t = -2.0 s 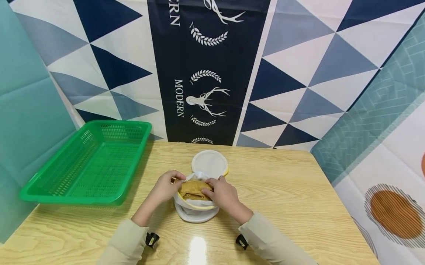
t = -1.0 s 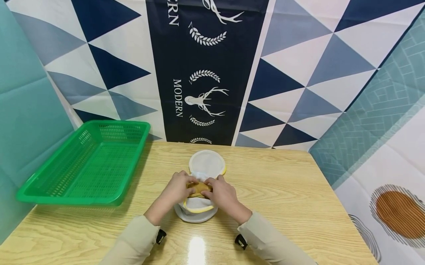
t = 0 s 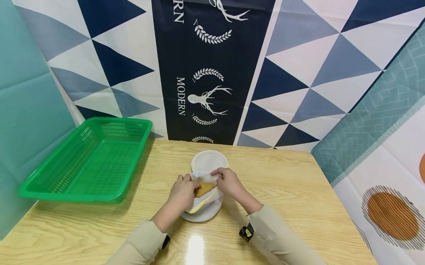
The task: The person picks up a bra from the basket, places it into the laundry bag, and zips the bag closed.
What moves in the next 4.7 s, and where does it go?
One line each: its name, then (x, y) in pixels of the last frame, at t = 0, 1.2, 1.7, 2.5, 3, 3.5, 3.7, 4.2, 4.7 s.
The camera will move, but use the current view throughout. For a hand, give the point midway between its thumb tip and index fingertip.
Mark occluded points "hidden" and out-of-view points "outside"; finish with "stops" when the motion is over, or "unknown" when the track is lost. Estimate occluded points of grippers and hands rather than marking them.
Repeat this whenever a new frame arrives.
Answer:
mustard yellow bra: (205, 188) (203, 182) (200, 183) stops
left hand: (206, 190) (186, 165) (187, 167) (183, 163) (185, 160) (190, 161) (191, 162) (193, 167) (194, 168)
right hand: (223, 176) (220, 184) (218, 183) (217, 170) (227, 168) (234, 169) (235, 170) (234, 174) (232, 172)

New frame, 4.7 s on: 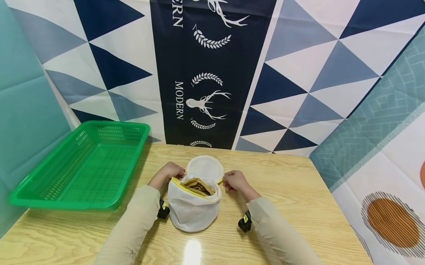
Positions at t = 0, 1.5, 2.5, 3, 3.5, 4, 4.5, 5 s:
left hand: (192, 172) (186, 164) (183, 163) (181, 164) (180, 165) (179, 169) (177, 172) (177, 174)
right hand: (230, 177) (224, 164) (224, 162) (225, 162) (225, 165) (223, 169) (223, 173) (223, 177)

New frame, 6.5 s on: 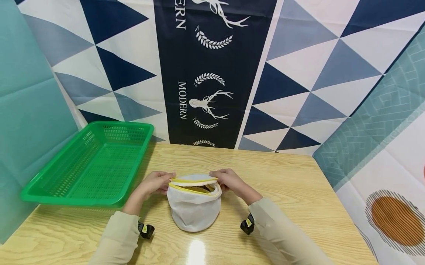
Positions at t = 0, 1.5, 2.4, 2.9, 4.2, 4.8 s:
left hand: (181, 176) (186, 172) (200, 171) (202, 173) (199, 169) (200, 167)
right hand: (217, 177) (210, 176) (210, 178) (209, 178) (208, 174) (204, 170)

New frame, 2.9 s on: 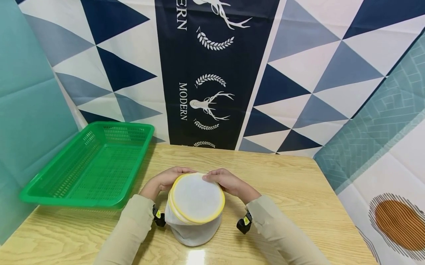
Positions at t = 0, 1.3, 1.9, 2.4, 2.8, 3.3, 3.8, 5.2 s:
right hand: (209, 179) (208, 176) (204, 171) (203, 176) (204, 175) (206, 174) stops

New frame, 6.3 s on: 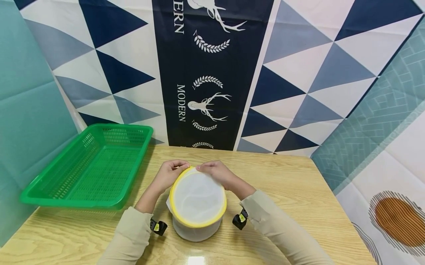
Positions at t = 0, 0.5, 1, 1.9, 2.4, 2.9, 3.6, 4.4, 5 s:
white mesh laundry bag with yellow zipper: (197, 203) (199, 203) (200, 201) (202, 198) (203, 196) stops
left hand: (196, 166) (198, 165) (199, 162) (200, 159) (200, 158) (201, 158) (201, 157) (206, 158) (204, 158)
right hand: (203, 169) (204, 168) (205, 167) (206, 164) (207, 162) (208, 161) (212, 161) stops

